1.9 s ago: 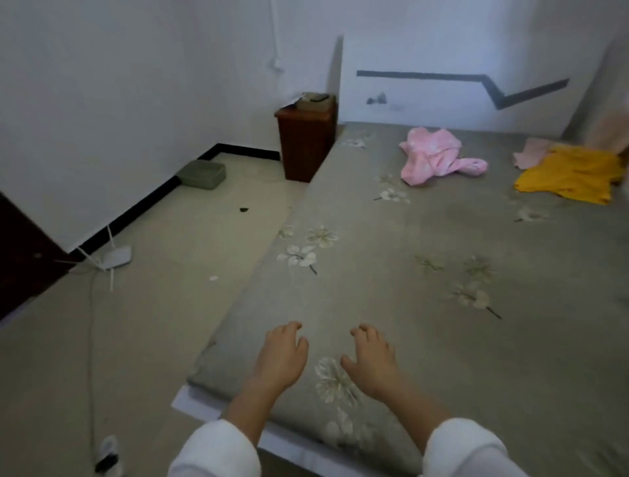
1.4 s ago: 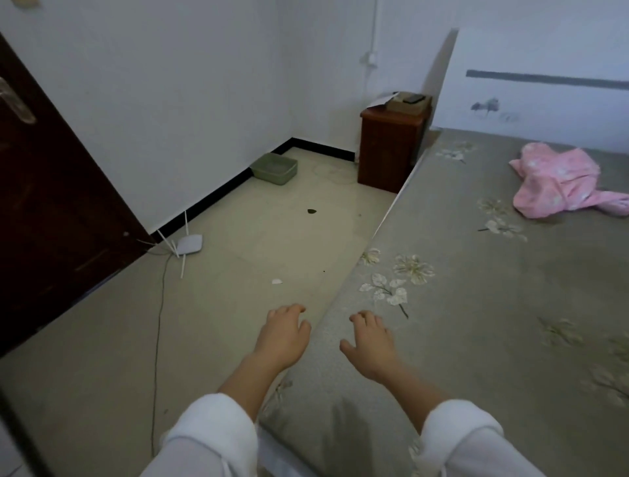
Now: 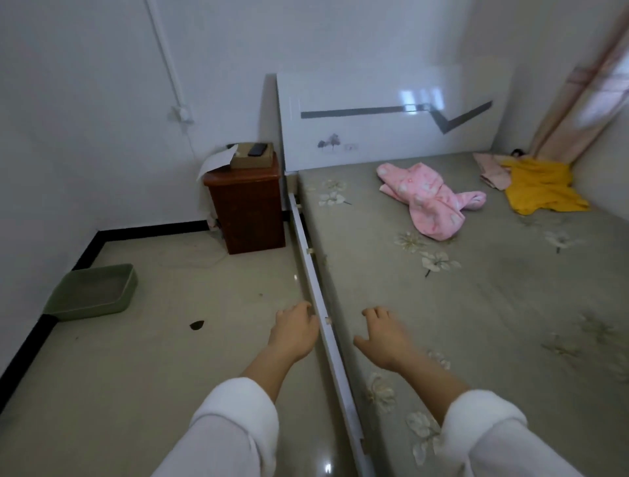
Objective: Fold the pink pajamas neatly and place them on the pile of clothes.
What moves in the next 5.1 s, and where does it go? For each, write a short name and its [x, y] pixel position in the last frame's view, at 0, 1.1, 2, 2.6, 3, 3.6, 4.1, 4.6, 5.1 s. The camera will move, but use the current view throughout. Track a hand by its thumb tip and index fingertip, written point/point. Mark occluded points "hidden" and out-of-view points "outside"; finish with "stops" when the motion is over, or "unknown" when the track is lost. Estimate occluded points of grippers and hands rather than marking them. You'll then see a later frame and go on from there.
pink patterned hooded pajamas: [429, 200] [429, 200] [420, 194] [381, 211] [392, 198] [381, 218] [380, 217] [370, 213] [379, 209]
left hand: [311, 314]/[306, 303] [350, 193]/[353, 191] [391, 193]/[389, 197] [363, 194]/[364, 200] [379, 167]/[383, 167] [353, 198]/[354, 199] [350, 204]/[352, 205] [340, 199]/[339, 202] [377, 190]/[388, 187]
right hand: [355, 334]/[363, 313] [384, 214]/[397, 216] [412, 207]/[415, 207] [411, 218]/[410, 222] [425, 189]/[433, 188] [391, 231]/[394, 235] [352, 222]/[356, 221] [344, 216]/[341, 214] [381, 207]/[386, 203]

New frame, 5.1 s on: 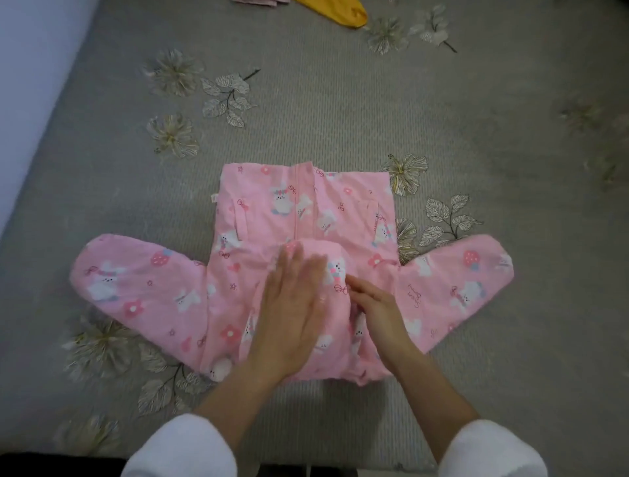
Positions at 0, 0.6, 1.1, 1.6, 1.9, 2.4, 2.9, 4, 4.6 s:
pink patterned hooded pajamas: [303, 273] [325, 246] [315, 253] [303, 254] [287, 261] [285, 273] [274, 273] [292, 269] [299, 279]
left hand: [322, 293]/[321, 252] [349, 291]/[351, 247] [331, 295]/[330, 262] [327, 294]/[333, 254] [292, 299]/[290, 265] [171, 296]/[113, 300] [166, 261]/[157, 256] [305, 272]/[302, 228] [262, 362]/[297, 316]
right hand: [350, 293]/[343, 272] [442, 310]/[451, 310] [450, 293]/[463, 286] [341, 257]/[343, 234] [304, 268]/[323, 233] [291, 277]/[318, 236] [291, 278]/[317, 236] [325, 256]/[333, 221] [331, 358]/[312, 314]

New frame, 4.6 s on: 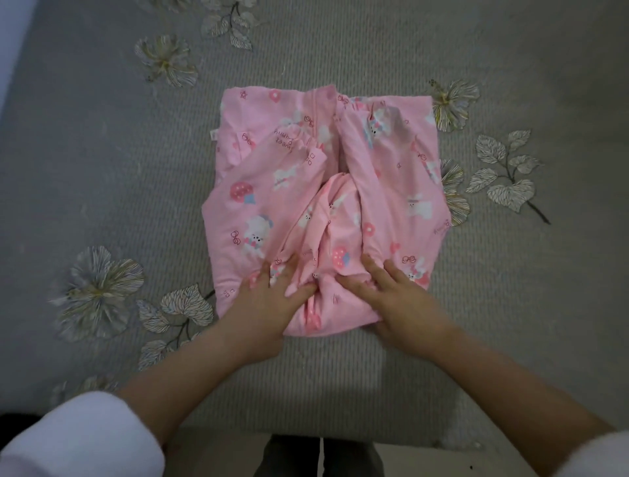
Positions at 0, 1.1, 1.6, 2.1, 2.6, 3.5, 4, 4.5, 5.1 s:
pink patterned hooded pajamas: [326, 211] [350, 261] [351, 262] [349, 259] [348, 269] outside hidden outside outside
left hand: [278, 324]/[319, 271] [354, 276]/[348, 231] [349, 261]/[337, 220] [338, 246]/[329, 209] [277, 253]/[212, 228] outside outside outside outside
right hand: [360, 321]/[337, 268] [398, 244]/[401, 202] [384, 247]/[384, 210] [384, 235]/[377, 204] [422, 253]/[451, 254] outside unknown

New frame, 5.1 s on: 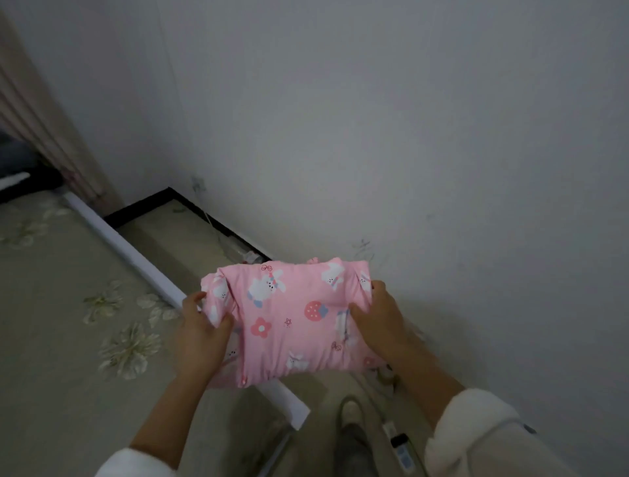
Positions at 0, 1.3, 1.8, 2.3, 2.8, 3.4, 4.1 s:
pink patterned hooded pajamas: [292, 321] [113, 128] [9, 96] outside outside outside outside
left hand: [230, 316]/[205, 294] [66, 150]/[38, 144] outside outside outside outside outside
right hand: [351, 303]/[367, 289] [150, 123]/[154, 118] [43, 92]/[44, 87] outside outside outside outside

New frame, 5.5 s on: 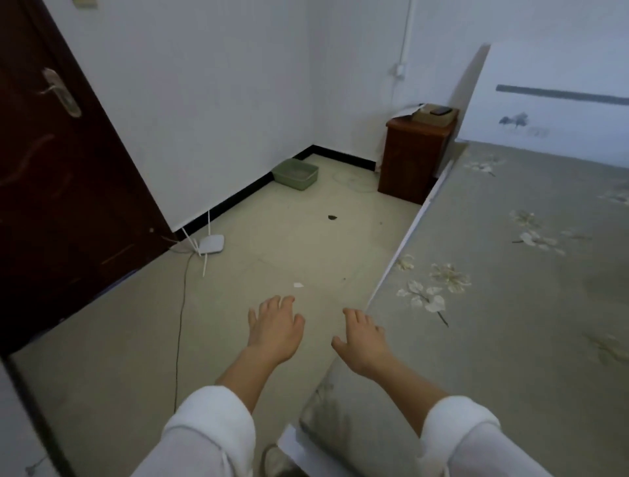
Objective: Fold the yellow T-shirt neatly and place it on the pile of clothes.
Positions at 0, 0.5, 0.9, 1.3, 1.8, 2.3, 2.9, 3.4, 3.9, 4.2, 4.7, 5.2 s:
left hand: [297, 312]/[291, 295] [262, 207]/[262, 203] [297, 163]/[299, 161] [365, 134]/[369, 133] [444, 124]/[448, 125] [506, 128]/[511, 131] [554, 169]/[562, 171] [601, 210]/[617, 209] outside outside outside [585, 210]/[598, 216]
right hand: [331, 334]/[345, 309] [290, 229]/[305, 219] [317, 182]/[330, 177] [386, 162]/[400, 161] [462, 141]/[479, 142] [518, 147]/[534, 152] [556, 191]/[570, 200] [596, 218]/[618, 229] outside outside [605, 217]/[605, 217] [591, 219]/[589, 221]

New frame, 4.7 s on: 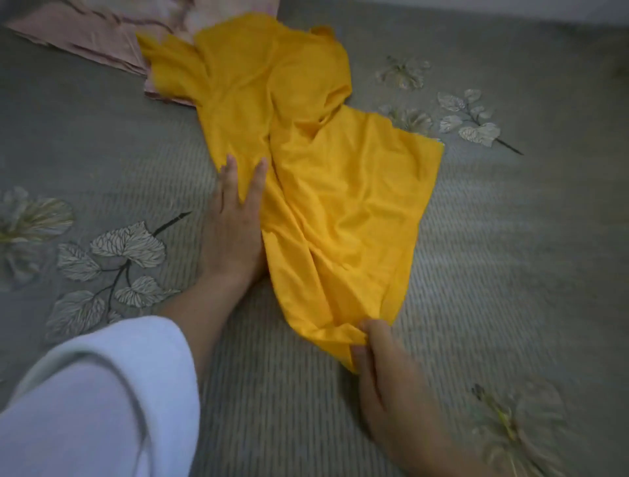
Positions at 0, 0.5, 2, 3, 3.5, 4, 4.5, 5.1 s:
yellow T-shirt: [314, 182] [292, 271] hidden hidden hidden hidden hidden hidden
left hand: [268, 211]/[261, 163] [266, 398]/[273, 343] unknown
right hand: [349, 345]/[344, 343] [360, 385]/[359, 386] outside outside unknown

